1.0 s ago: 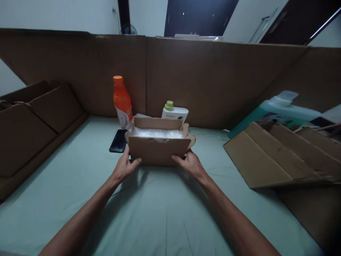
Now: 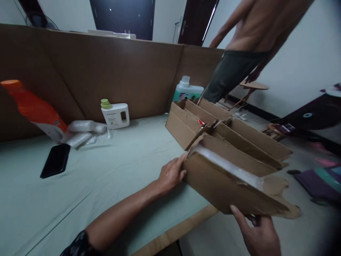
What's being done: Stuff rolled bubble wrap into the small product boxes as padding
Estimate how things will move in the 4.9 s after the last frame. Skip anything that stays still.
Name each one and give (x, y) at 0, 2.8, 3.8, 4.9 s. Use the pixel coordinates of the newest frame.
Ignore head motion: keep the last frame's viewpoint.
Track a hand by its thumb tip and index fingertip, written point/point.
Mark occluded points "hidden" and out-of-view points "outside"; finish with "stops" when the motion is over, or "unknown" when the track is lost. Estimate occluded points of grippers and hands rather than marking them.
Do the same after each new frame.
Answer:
small cardboard box with bubble wrap on top: (234, 179) (202, 159) stops
small cardboard box with white carton: hidden (58, 168) (84, 152) (84, 152)
bubble wrap strip: (99, 128) (99, 128) (142, 140) (144, 145)
left hand: (182, 174)/(182, 155) (42, 196)/(45, 193) (55, 203)/(18, 193) (77, 199)/(65, 187)

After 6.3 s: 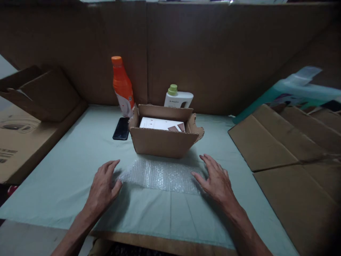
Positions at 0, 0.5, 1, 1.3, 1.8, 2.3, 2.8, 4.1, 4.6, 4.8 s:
bubble wrap strip: (160, 175) (160, 175) (160, 175) (159, 176) (160, 180) (172, 219) (165, 186) (156, 190) (156, 201) (170, 198)
left hand: (119, 177)/(120, 160) (123, 153)/(126, 134) (139, 169)/(141, 156) (130, 184)/(134, 172) (122, 176)/(126, 174) (152, 184)/(168, 172) (155, 193)/(154, 170) (147, 192)/(148, 176) (151, 199)/(142, 175) (157, 194)/(155, 168)
right hand: (194, 170)/(197, 156) (182, 153)/(181, 146) (184, 164)/(181, 154) (173, 188)/(168, 177) (193, 181)/(193, 183) outside/(175, 246) (185, 217)/(180, 198) (165, 208)/(160, 198) (166, 208)/(163, 185) (176, 197)/(172, 198)

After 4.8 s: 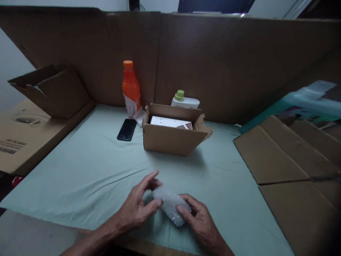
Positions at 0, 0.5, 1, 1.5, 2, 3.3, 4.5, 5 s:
small cardboard box with white carton: (173, 132) (171, 136) (165, 145) (162, 144) (163, 143) (160, 142) (248, 154) (258, 149)
bubble wrap strip: (170, 204) (226, 181) (202, 132) (187, 129) (185, 135) (286, 169) stops
left hand: (158, 198)/(158, 171) (156, 139)/(156, 143) (184, 138)/(186, 138) (164, 136)/(166, 139) (148, 133)/(149, 135) (152, 156)/(141, 139) (236, 176)/(229, 149) (204, 204)/(209, 192)
right hand: (177, 203)/(172, 204) (235, 181)/(232, 177) (212, 127)/(207, 126) (200, 121)/(195, 120) (183, 130)/(182, 130) (183, 154)/(185, 147) (241, 195)/(254, 181) (215, 198)/(211, 186)

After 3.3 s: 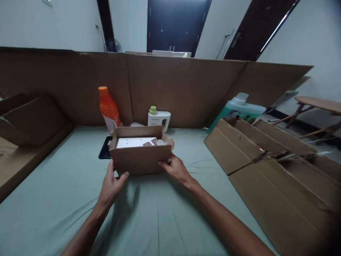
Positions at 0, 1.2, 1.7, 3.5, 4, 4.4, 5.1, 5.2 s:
small cardboard box with white carton: (141, 152) (216, 150) (220, 144) stops
small cardboard box with red snack bag: (29, 121) (29, 121) (29, 121) (90, 190) (124, 168) (128, 167) (132, 167) (138, 154)
bubble wrap strip: (139, 126) (139, 126) (139, 126) (139, 126) (139, 126) (149, 125) (178, 159) (178, 159)
bubble wrap pouch: hidden hidden hidden hidden hidden (151, 122) (184, 155) (184, 155)
left hand: (132, 167)/(122, 152) (207, 171)/(198, 149) (185, 202)/(189, 190) (41, 234)/(54, 221) (98, 192)/(103, 180) unknown
right hand: (161, 159)/(162, 153) (214, 186)/(221, 172) (195, 195)/(192, 185) (131, 202)/(131, 178) (158, 144)/(153, 143) (158, 131)/(157, 129) (156, 188)/(155, 172) (158, 172)/(157, 163)

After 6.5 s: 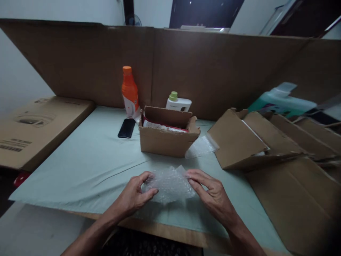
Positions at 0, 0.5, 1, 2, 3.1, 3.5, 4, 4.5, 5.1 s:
bubble wrap strip: (169, 185) (162, 179) (152, 186) (152, 189) (152, 189) (152, 189) (162, 191) (160, 192) (161, 182)
bubble wrap pouch: (201, 146) (201, 146) (201, 146) (193, 160) (170, 189) (168, 184) (162, 185) (162, 188) (163, 180)
left hand: (156, 188)/(155, 186) (135, 168)/(133, 156) (138, 164)/(133, 149) (128, 172)/(126, 163) (157, 183)/(157, 166) (152, 180)/(158, 166) (149, 185)/(158, 177) (149, 186)/(153, 173) (137, 212)/(150, 182)
right hand: (190, 178)/(183, 179) (181, 184)/(174, 183) (179, 218)/(173, 210) (188, 171)/(187, 174) (178, 179)/(177, 181) (195, 170)/(202, 161) (181, 156)/(180, 151) (176, 229)/(165, 212) (165, 203)/(158, 203)

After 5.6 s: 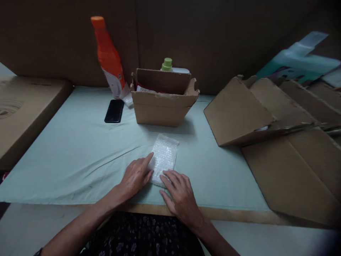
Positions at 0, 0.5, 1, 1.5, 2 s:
bubble wrap strip: (163, 161) (162, 172) (157, 180) (209, 116) (169, 97)
bubble wrap pouch: (164, 159) (162, 170) (157, 180) (208, 119) (170, 101)
left hand: (149, 170)/(151, 154) (152, 171)/(155, 157) (155, 178)/(144, 158) (150, 112)/(155, 87) (146, 106)/(153, 106)
right hand: (165, 190)/(159, 180) (168, 187)/(165, 177) (165, 184)/(164, 169) (211, 133)/(211, 126) (174, 97)/(169, 100)

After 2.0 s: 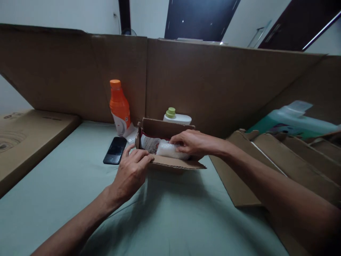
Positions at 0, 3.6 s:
small cardboard box with red snack bag: (168, 149) (234, 170)
left hand: (147, 158)/(154, 158) (108, 163)/(96, 147)
right hand: (176, 148)/(171, 148) (179, 228)/(173, 216)

